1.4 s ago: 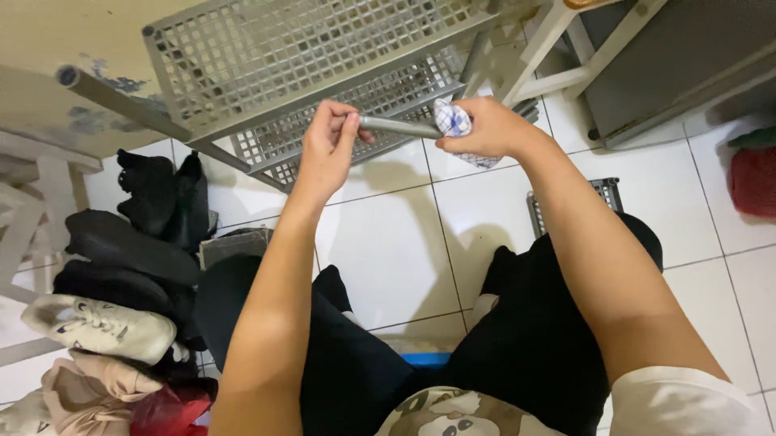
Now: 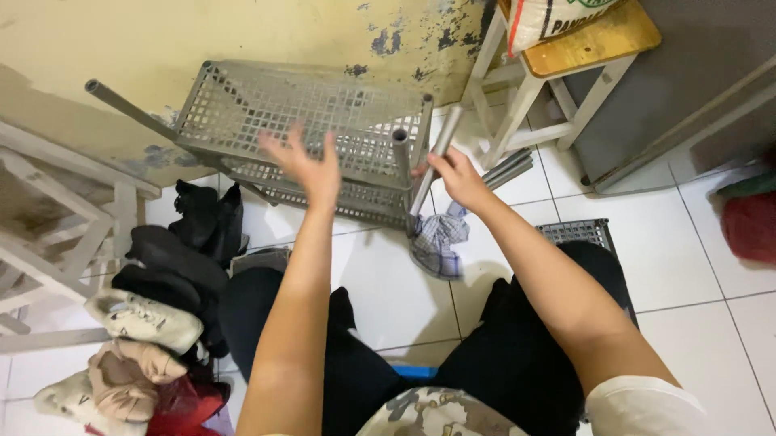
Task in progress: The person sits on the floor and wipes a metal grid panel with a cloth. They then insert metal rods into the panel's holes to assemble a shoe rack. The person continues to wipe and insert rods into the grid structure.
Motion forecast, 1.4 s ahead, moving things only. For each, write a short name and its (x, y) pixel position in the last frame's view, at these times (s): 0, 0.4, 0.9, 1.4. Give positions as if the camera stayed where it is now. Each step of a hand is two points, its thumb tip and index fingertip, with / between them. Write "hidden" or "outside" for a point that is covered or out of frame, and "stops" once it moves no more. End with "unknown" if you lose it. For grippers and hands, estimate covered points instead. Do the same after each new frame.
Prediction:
gray metal rod: (436, 157) (458, 130) (474, 79) (451, 81)
left hand: (334, 132)/(301, 121) (413, 157)/(416, 159) (420, 161)/(413, 144) (436, 148)/(426, 116)
right hand: (425, 154)/(421, 163) (452, 124)/(450, 130) (462, 70)/(465, 74) (430, 67)/(440, 93)

